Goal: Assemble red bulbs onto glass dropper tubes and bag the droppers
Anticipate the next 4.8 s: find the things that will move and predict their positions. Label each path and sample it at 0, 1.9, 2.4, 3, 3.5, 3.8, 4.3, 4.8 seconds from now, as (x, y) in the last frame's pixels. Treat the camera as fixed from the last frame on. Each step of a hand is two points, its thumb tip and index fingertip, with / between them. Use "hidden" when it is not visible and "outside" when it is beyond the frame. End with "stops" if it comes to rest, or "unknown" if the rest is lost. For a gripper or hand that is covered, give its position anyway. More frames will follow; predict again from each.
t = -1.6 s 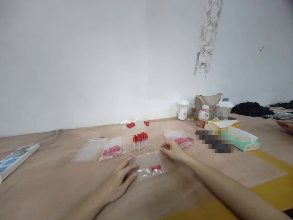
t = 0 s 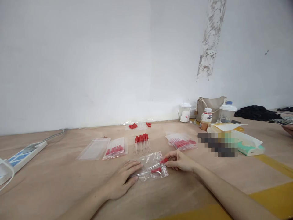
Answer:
glass dropper with red bulb: hidden (155, 141) (176, 151) (159, 164) (152, 165) stops
glass dropper with red bulb: hidden hidden hidden hidden hidden hidden (154, 143) (173, 150)
right hand: (166, 165)/(163, 163) (156, 144)/(156, 138) (174, 146)/(179, 141) (164, 162)/(165, 159) (164, 151)/(166, 153) (154, 144)/(154, 145) (156, 146)/(153, 143) (171, 148)/(175, 138)

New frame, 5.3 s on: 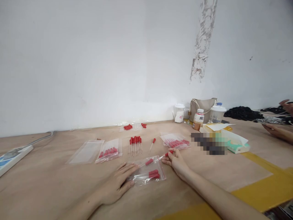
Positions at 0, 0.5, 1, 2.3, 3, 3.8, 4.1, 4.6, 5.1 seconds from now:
clear zip bag: (148, 171) (148, 170) (148, 171) (147, 173) (144, 171) (145, 172) (152, 161) (168, 143) (164, 143)
clear zip bag: (86, 152) (86, 152) (86, 152) (86, 152) (86, 152) (86, 152) (86, 152) (86, 152) (93, 143)
glass dropper with red bulb: (164, 156) (151, 167) hidden hidden hidden hidden hidden hidden hidden
glass dropper with red bulb: (152, 144) (152, 144) (154, 146) (154, 162) (144, 164) hidden hidden hidden hidden
left hand: (134, 182)/(140, 167) (134, 182)/(140, 167) (132, 183)/(139, 170) (130, 184)/(137, 171) (130, 184)/(136, 166) (132, 183)/(139, 169) (125, 170)/(130, 160) (90, 156)/(86, 155) (87, 147)/(90, 144)
right hand: (166, 152)/(170, 151) (158, 164)/(156, 163) (157, 145)/(155, 145) (161, 160)/(161, 156) (149, 159)/(153, 156) (150, 160)/(151, 161) (158, 150)/(161, 152) (170, 143)/(173, 140) (172, 145)/(173, 146)

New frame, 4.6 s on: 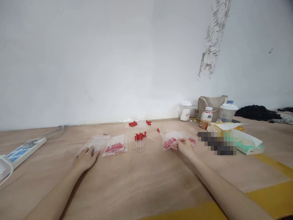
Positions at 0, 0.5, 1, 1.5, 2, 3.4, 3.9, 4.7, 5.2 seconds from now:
clear zip bag: (93, 145) (100, 137) (147, 162) (149, 166) (150, 167) (152, 169) (150, 168) (151, 165) (150, 165)
glass dropper with red bulb: (160, 134) (160, 134) (158, 132) (160, 124) (174, 146) (159, 162) (151, 168) (152, 164) (152, 164)
left hand: (98, 150)/(93, 148) (95, 141)/(97, 138) (135, 184)/(142, 166) (133, 178)/(140, 167) (134, 178)/(141, 167) (141, 176)/(143, 165) (142, 174)/(143, 164) (135, 172)/(140, 164) (135, 172)/(141, 165)
right hand: (175, 141)/(179, 138) (178, 143)/(178, 143) (160, 133)/(160, 130) (159, 123)/(161, 119) (173, 142)/(178, 137) (166, 162)/(168, 160) (156, 169)/(158, 167) (167, 150)/(164, 151) (150, 139)/(151, 133)

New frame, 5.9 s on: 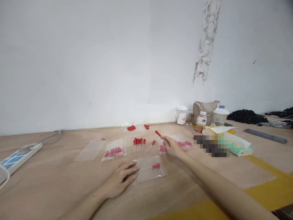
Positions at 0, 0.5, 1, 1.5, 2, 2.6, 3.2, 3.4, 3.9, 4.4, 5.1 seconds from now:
glass dropper with red bulb: (162, 137) (172, 151) (171, 153) (160, 160) (150, 164) (150, 164) (150, 164) (150, 164) (150, 164) (150, 164) hidden
glass dropper with red bulb: hidden hidden hidden hidden hidden (152, 147) (150, 149) (150, 148) (174, 151) (161, 161) (151, 164)
left hand: (135, 176)/(140, 168) (136, 176)/(140, 168) (135, 176)/(141, 168) (135, 176)/(139, 163) (136, 176)/(141, 165) (135, 176)/(142, 168) (136, 177)/(142, 169) (136, 176)/(142, 168) (135, 177)/(142, 167) stops
right hand: (165, 141)/(161, 138) (169, 150)/(171, 149) (171, 147)/(175, 150) (164, 157)/(167, 155) (164, 155)/(163, 155) (153, 143)/(154, 143) (154, 147)/(155, 146) (154, 144)/(155, 143) (181, 140)/(180, 145) (167, 156)/(167, 157) (159, 155)/(162, 159)

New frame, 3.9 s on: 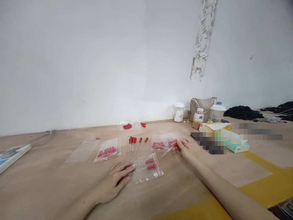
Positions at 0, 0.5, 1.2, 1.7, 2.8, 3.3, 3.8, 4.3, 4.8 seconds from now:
clear zip bag: (146, 169) (146, 168) (147, 169) (153, 155) (143, 173) (143, 173) (143, 173) stops
glass dropper with red bulb: (170, 149) (157, 161) (147, 163) hidden hidden hidden hidden hidden hidden
glass dropper with red bulb: (144, 144) (144, 144) (144, 144) (144, 144) (145, 146) (165, 146) (164, 154) (157, 157) (149, 166)
left hand: (129, 178)/(136, 168) (129, 178)/(136, 167) (129, 178)/(135, 166) (126, 175)/(132, 162) (128, 185)/(135, 172) (127, 181)/(135, 173) (129, 182)/(135, 173) (128, 182)/(134, 168) (132, 181)/(139, 165)
right hand: (177, 138)/(177, 143) (162, 155)/(163, 156) (154, 155)/(158, 158) (164, 144)/(163, 147) (149, 144)/(148, 141) (170, 134)/(169, 139) (169, 144)/(171, 150) (164, 152)/(164, 155) (156, 165)/(156, 162)

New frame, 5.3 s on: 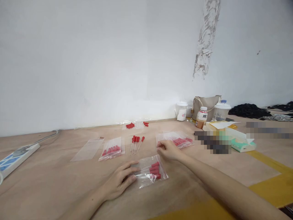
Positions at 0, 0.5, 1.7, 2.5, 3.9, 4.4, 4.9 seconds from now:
clear zip bag: (150, 171) (146, 171) (150, 171) (149, 168) (175, 140) stops
clear zip bag: (88, 150) (88, 150) (88, 150) (88, 150) (88, 150) (91, 148) (96, 135)
glass dropper with red bulb: (141, 143) (141, 143) (165, 154) (151, 162) hidden hidden hidden
left hand: (135, 176)/(142, 170) (136, 177)/(142, 169) (135, 178)/(141, 166) (135, 176)/(142, 163) (129, 165)/(130, 155) (92, 152)/(86, 149) (91, 146)/(96, 140)
right hand: (159, 149)/(157, 150) (141, 138)/(142, 140) (168, 146)/(174, 146) (157, 160)/(155, 156) (178, 135)/(181, 138) (185, 137)/(193, 137) (177, 141)/(182, 137)

